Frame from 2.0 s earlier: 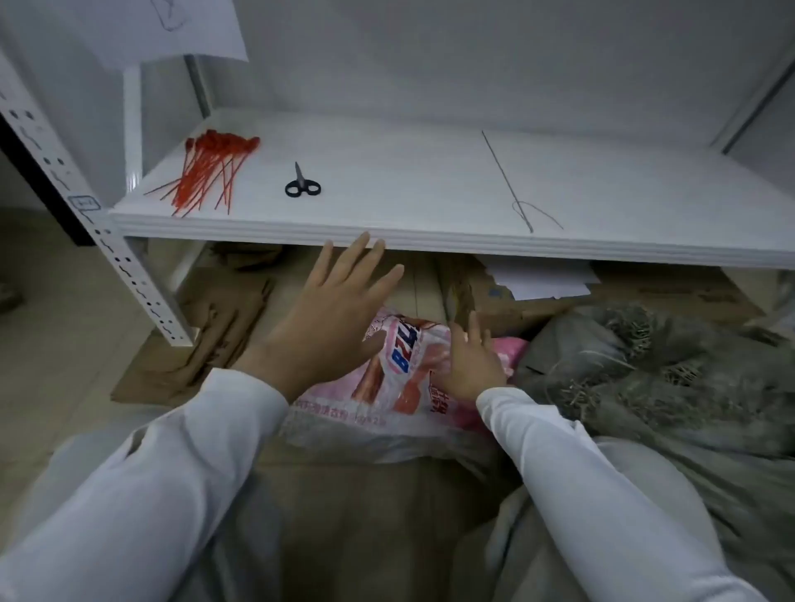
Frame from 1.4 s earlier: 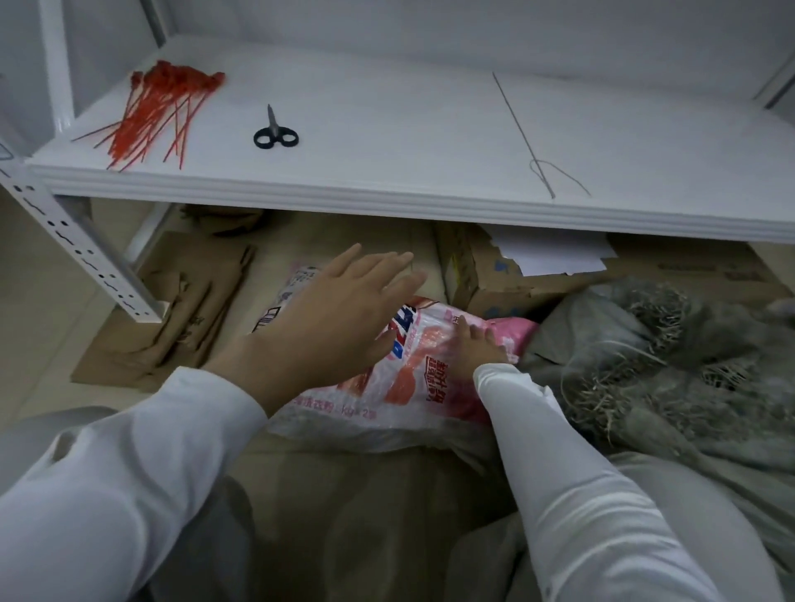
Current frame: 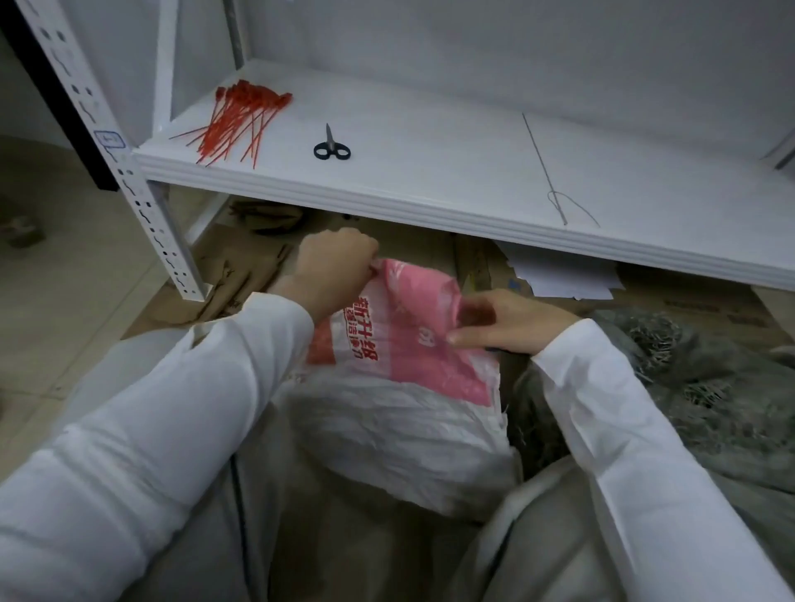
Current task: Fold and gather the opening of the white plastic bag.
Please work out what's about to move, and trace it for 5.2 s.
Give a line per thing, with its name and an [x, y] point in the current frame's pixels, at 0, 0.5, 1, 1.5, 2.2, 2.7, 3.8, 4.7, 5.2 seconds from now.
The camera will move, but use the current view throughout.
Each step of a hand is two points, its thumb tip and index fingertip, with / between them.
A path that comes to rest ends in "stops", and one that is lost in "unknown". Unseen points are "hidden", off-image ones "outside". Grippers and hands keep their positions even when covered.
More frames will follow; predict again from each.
white and pink plastic bag: [404, 391] [418, 352] [418, 344] [403, 342] [432, 305] [444, 306] [401, 311] [424, 329] [438, 337]
left hand: [370, 260]/[365, 255] [452, 287]/[407, 298] [428, 258]/[411, 288] [410, 271]/[391, 285] [237, 171]/[249, 184] [397, 359]/[408, 295] [365, 218]/[319, 195] [371, 284]/[377, 286] [381, 249]/[376, 252]
right hand: [439, 344]/[430, 323] [451, 267]/[452, 293] [434, 264]/[426, 258] [415, 317]/[406, 289] [561, 235]/[571, 235] [563, 227]/[558, 239] [444, 265]/[446, 259] [439, 302]/[462, 238] [533, 246]/[518, 262]

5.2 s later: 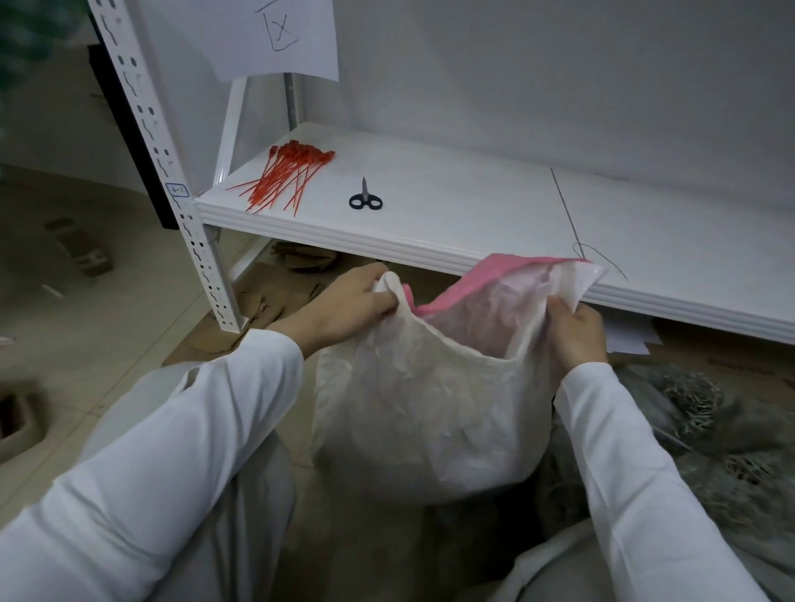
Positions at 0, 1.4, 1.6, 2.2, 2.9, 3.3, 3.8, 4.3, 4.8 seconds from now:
white and pink plastic bag: [441, 385] [431, 369] [439, 366] [448, 358] [425, 393] [413, 359] [413, 402] [442, 367] [424, 378]
left hand: [399, 296]/[396, 297] [422, 283]/[386, 218] [420, 322]/[405, 235] [446, 378]/[449, 295] [446, 338]/[432, 316] [432, 309]/[415, 266] [444, 334]/[434, 289] [428, 367]/[426, 323] [434, 328]/[412, 318]
right hand: [551, 299]/[537, 313] [476, 318]/[482, 308] [491, 308]/[500, 298] [490, 302]/[493, 282] [458, 303]/[457, 298] [410, 357]/[447, 301] [445, 340]/[453, 333] [464, 318]/[473, 309] [453, 313]/[478, 302]

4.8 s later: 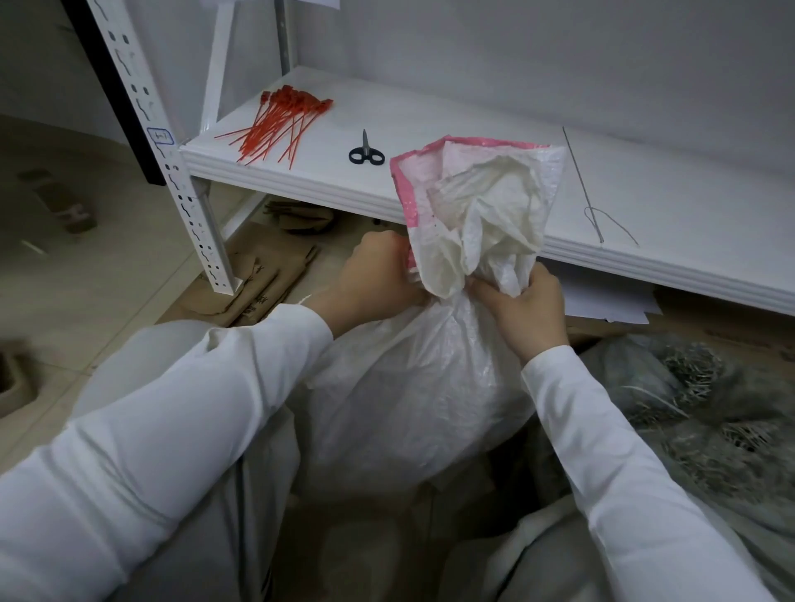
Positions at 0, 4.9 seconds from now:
white and pink plastic bag: [429, 341] [426, 370]
left hand: [440, 290]/[417, 279] [450, 277]/[432, 286]
right hand: [462, 275]/[487, 264] [448, 297]/[459, 274]

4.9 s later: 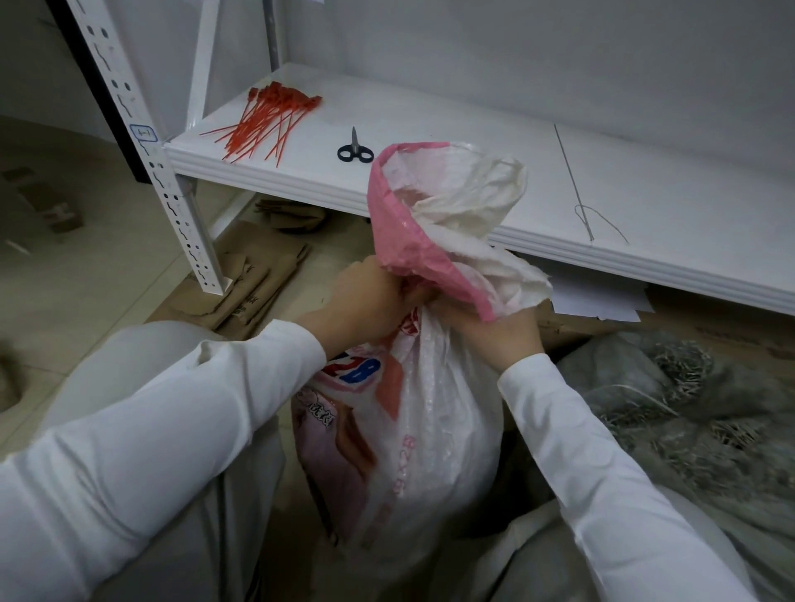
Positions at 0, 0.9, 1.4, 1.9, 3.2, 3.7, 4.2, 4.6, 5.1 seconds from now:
white and pink plastic bag: [416, 372] [428, 371] [421, 357] [419, 371] [415, 391] [419, 388] [422, 385] [425, 378] [429, 368]
left hand: [439, 278]/[422, 286] [464, 307]/[440, 317] unknown
right hand: [438, 297]/[450, 274] [448, 314]/[445, 294] [440, 310]/[441, 294] [414, 318]/[429, 277] [409, 332]/[438, 301] unknown

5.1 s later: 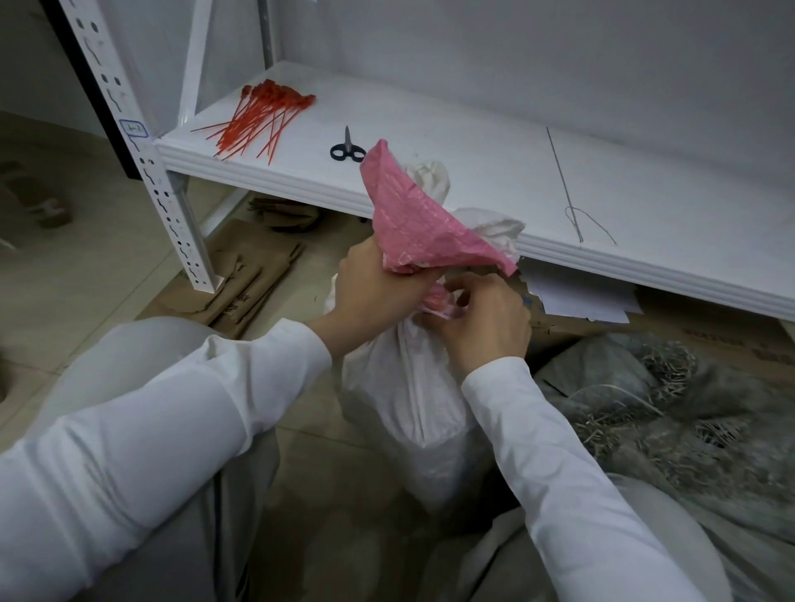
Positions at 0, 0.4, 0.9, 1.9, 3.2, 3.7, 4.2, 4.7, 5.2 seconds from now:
white and pink plastic bag: [416, 366] [415, 367] [412, 355] [423, 306] [393, 388] [375, 380] [406, 366] [410, 378] [411, 383]
left hand: [453, 255]/[424, 248] [454, 259]/[423, 255] [440, 241]/[416, 235] [431, 261]/[410, 256] [438, 305]/[418, 317] [424, 258]/[410, 281] [419, 250]/[407, 277] [447, 278]/[422, 304] [452, 275]/[436, 293]
right hand: [416, 306]/[441, 286] [439, 312]/[430, 295] [447, 311]/[449, 279] [375, 332]/[446, 276] [428, 329]/[422, 324] [421, 322]/[429, 288] [430, 309]/[447, 274] [437, 315]/[456, 310] [438, 312]/[449, 305]

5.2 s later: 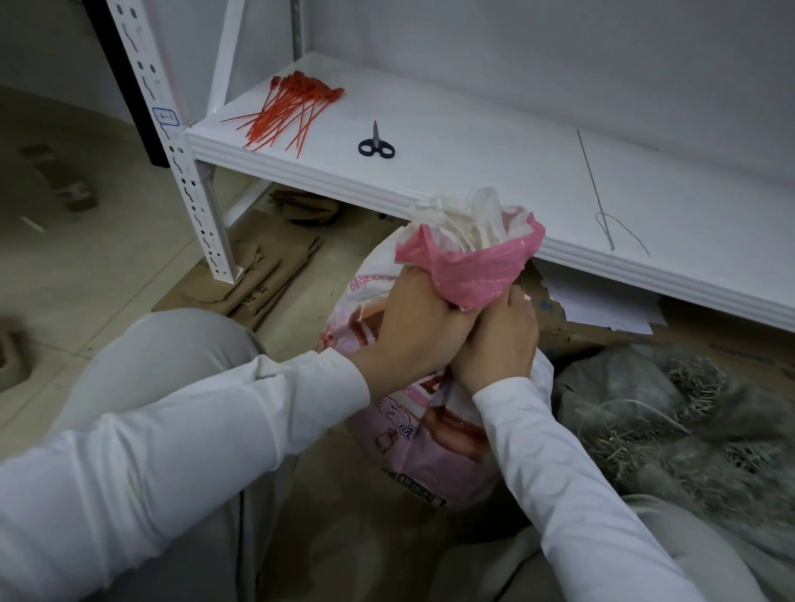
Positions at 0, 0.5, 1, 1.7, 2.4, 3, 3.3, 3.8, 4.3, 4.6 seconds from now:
white and pink plastic bag: [435, 385] [442, 387] [417, 389] [445, 392] [432, 381] [416, 388] [429, 386] [414, 387] [416, 402] [422, 394]
left hand: [484, 279]/[466, 296] [482, 287]/[459, 298] [482, 286]/[452, 308] [481, 288]/[457, 302] [482, 284]/[455, 276] [485, 295]/[460, 307] [483, 293]/[464, 318] [459, 307]/[452, 324] [468, 332]/[465, 339] [471, 334]/[455, 356]
right hand: [464, 314]/[474, 308] [466, 334]/[465, 313] [446, 324]/[475, 292] [465, 322]/[472, 314] [460, 317]/[478, 279] [452, 326]/[464, 310] [452, 320]/[501, 257] [443, 321]/[442, 300] [444, 318]/[457, 307] [446, 310]/[463, 302]

